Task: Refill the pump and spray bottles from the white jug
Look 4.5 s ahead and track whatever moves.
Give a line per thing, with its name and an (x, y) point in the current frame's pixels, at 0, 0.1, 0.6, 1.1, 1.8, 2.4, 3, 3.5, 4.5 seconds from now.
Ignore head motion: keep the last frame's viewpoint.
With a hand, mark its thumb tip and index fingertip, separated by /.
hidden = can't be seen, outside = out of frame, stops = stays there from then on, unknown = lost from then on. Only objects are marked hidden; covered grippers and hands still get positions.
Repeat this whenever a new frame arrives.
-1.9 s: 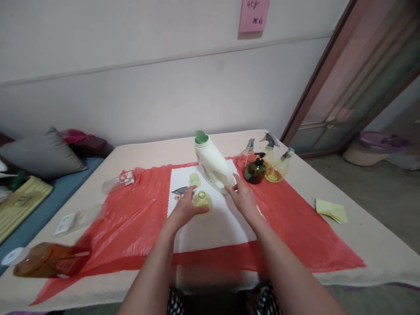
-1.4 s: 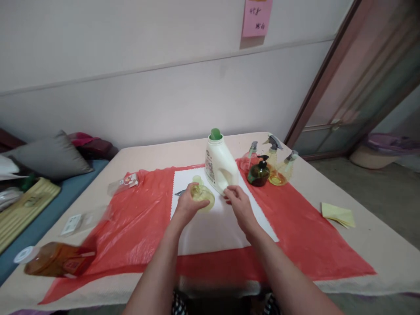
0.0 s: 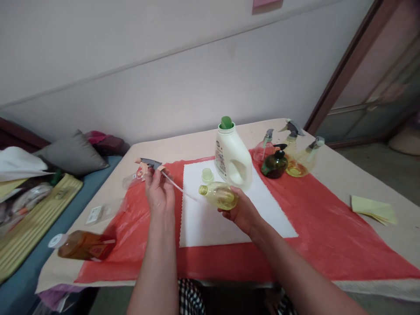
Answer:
grey and peach trigger spray head with tube: (152, 165) (148, 165) (154, 165) (188, 170) (188, 174) stops
left hand: (161, 168)/(156, 169) (159, 168)/(150, 168) (168, 168)/(155, 168) (201, 172)/(188, 169) (199, 175)/(186, 177) (203, 176)/(189, 175) (203, 175)/(191, 172) (205, 176)/(193, 173) (199, 173)/(187, 176)
right hand: (228, 187)/(221, 189) (226, 189)/(218, 191) (224, 189)/(217, 192) (230, 185)/(222, 182) (228, 185)/(221, 181) (231, 184)/(224, 181) (231, 186)/(228, 181) stops

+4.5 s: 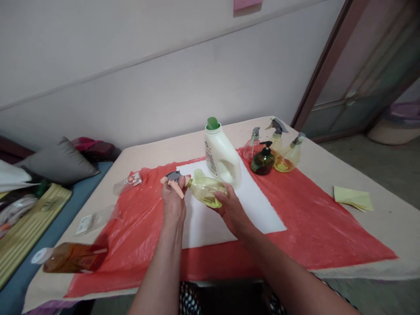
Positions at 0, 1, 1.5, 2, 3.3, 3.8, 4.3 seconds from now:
clear yellow spray bottle body: (209, 192) (206, 207) (202, 196) (203, 198) (206, 203) (202, 199) (203, 199)
left hand: (186, 175)/(176, 179) (187, 178)/(189, 176) (179, 174)/(178, 172) (180, 176)/(179, 175) (180, 175)/(189, 174) (177, 174)/(188, 175) (176, 176)/(186, 176)
right hand: (215, 190)/(216, 183) (213, 193)/(194, 216) (210, 196)/(204, 192) (217, 187)/(203, 196) (215, 192)/(198, 208) (202, 206)/(208, 196) (194, 213)/(213, 192)

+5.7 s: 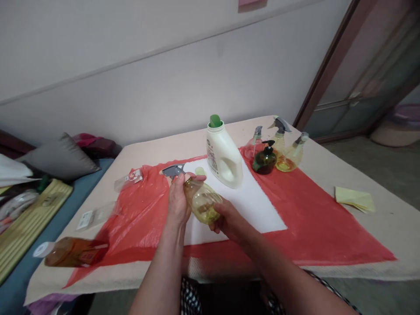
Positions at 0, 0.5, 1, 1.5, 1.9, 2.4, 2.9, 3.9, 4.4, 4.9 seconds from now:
clear yellow spray bottle body: (203, 201) (201, 198) (202, 202) (202, 205) (208, 191) (214, 195) (229, 208) (234, 200) (271, 187) hidden
grey and peach trigger spray head with tube: (173, 171) (169, 173) (176, 171) (176, 172) (194, 158) (209, 158) (237, 173) (241, 176) (285, 162) hidden
left hand: (183, 172)/(193, 177) (180, 172)/(189, 178) (186, 173)/(194, 177) (185, 173)/(195, 179) (199, 179)/(201, 171) (222, 203)/(214, 178) (237, 217)/(232, 190) (244, 211)/(231, 188) (232, 209)/(228, 193) (232, 212)/(229, 198)
right hand: (210, 202)/(203, 201) (205, 199)/(207, 191) (207, 209)/(206, 198) (212, 202)/(202, 201) (212, 198)/(213, 187) (229, 183)/(225, 175) (235, 183)/(227, 181) (230, 186)/(234, 186) (272, 171)/(276, 167) unknown

